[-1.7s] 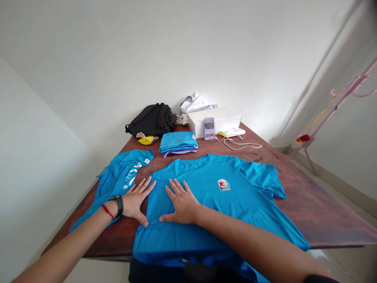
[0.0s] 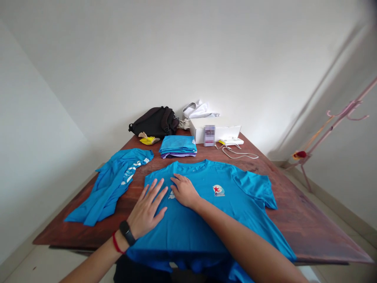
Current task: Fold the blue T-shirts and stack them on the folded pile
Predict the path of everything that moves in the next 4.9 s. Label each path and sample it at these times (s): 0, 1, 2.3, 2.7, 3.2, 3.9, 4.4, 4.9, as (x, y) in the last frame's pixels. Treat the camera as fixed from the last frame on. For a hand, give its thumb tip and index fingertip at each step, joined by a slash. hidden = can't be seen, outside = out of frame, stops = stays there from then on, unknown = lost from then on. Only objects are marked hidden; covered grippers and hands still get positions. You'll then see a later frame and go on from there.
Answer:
left hand: (164, 205)/(168, 186) (188, 183)/(190, 184) (189, 187)/(192, 184) (189, 187)/(190, 186) (188, 186)/(190, 186) (187, 185)/(189, 186) (185, 184)/(192, 183) (185, 173)/(187, 170)
right hand: (171, 186)/(170, 178) (190, 165)/(183, 172) (188, 165)/(186, 179) (186, 166)/(185, 179) (185, 166)/(186, 180) (185, 167)/(187, 179) (188, 165)/(183, 175) (196, 162)/(189, 164)

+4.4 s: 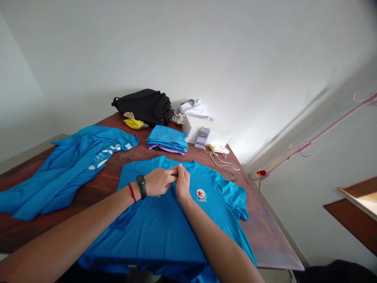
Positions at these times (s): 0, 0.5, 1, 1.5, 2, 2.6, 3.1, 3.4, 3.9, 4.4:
left hand: (170, 183)/(178, 183) (174, 171)/(177, 168) (170, 169)/(175, 169) (170, 168)/(172, 169) (169, 169)/(172, 168) (168, 171)/(173, 170) (170, 170)/(172, 173) (171, 171)/(173, 172) stops
right hand: (180, 164)/(172, 173) (190, 163)/(180, 163) (190, 163)/(179, 164) (188, 163)/(176, 165) stops

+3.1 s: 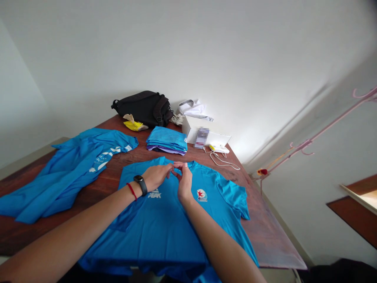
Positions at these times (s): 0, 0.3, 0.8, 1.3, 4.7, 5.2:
right hand: (186, 163)/(175, 167) (186, 163)/(175, 167) (186, 163)/(175, 166) (185, 163)/(174, 168) (180, 161)/(174, 166) (222, 161)/(218, 165)

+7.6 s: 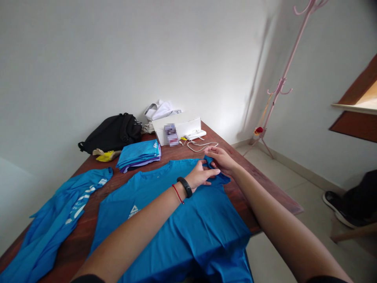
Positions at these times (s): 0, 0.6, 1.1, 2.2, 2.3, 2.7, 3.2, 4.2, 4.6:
left hand: (222, 170)/(212, 163) (209, 163)/(204, 163) (193, 159)/(196, 165) (192, 163)/(190, 164) (196, 163)/(192, 161) (196, 168)/(198, 160) (194, 160)/(198, 157) (195, 152)/(197, 152) (194, 153)/(197, 154)
right hand: (205, 152)/(206, 152) (199, 159)/(197, 157) (197, 161)/(201, 163) (214, 201)/(212, 195) (213, 200)/(211, 194) (212, 199)/(211, 195) (207, 163)/(213, 166) (199, 163)/(199, 161) (201, 161)/(202, 159)

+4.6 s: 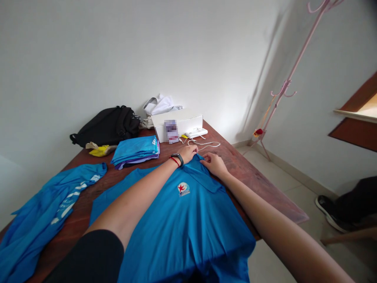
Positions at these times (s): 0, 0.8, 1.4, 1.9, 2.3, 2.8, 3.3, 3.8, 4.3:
left hand: (195, 152)/(198, 153) (217, 188)/(218, 186) (209, 204)/(218, 195) (201, 171)/(201, 165) (195, 168)/(196, 165) (193, 167)/(194, 163) (213, 180)/(217, 171) (216, 185)/(210, 170) (223, 196)/(214, 171)

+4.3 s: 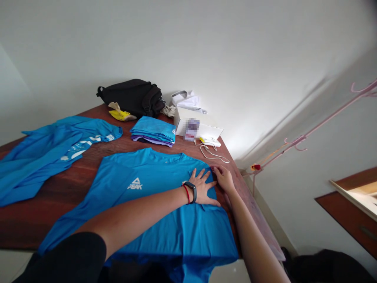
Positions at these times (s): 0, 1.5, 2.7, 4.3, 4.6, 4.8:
left hand: (223, 206)/(218, 181) (226, 217)/(226, 194) (226, 236)/(232, 211) unknown
right hand: (215, 167)/(211, 167) (210, 170)/(206, 167) (205, 178)/(203, 167) (203, 180)/(203, 166) stops

